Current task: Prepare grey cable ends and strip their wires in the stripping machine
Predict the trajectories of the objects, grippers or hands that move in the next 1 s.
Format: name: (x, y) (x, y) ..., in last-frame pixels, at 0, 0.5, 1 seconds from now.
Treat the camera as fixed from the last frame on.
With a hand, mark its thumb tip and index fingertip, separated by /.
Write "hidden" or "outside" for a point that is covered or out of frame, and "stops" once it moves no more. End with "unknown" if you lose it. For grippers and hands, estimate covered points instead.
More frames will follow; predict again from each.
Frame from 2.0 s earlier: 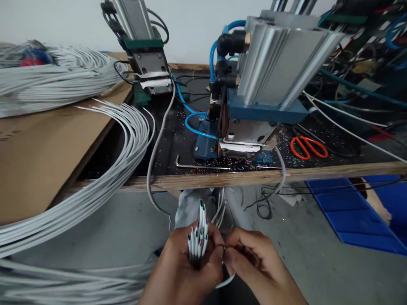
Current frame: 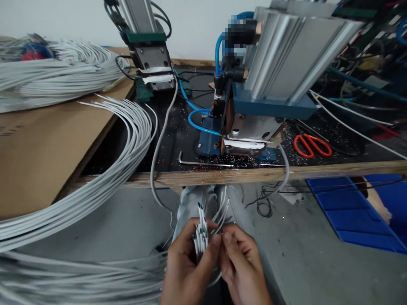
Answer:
bundle of grey cables: (202, 237) (204, 245) (206, 243)
single grey cable: (221, 254) (233, 262) (229, 256)
left hand: (217, 230)/(218, 236) (224, 243)/(224, 260) (223, 232)/(222, 255)
right hand: (226, 232)/(218, 252) (223, 246)/(228, 269) (232, 235)/(224, 258)

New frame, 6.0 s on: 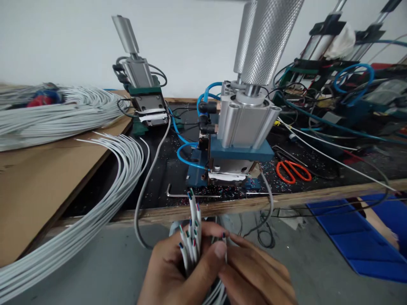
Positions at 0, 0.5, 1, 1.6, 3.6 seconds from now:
bundle of grey cables: hidden (193, 244) (201, 259) (209, 257) (190, 278)
single grey cable: (225, 250) (230, 260) hidden hidden hidden
right hand: (226, 274)/(210, 269) (233, 275)/(215, 274) (232, 287)/(222, 287) (218, 262)/(214, 270) (215, 290)/outside

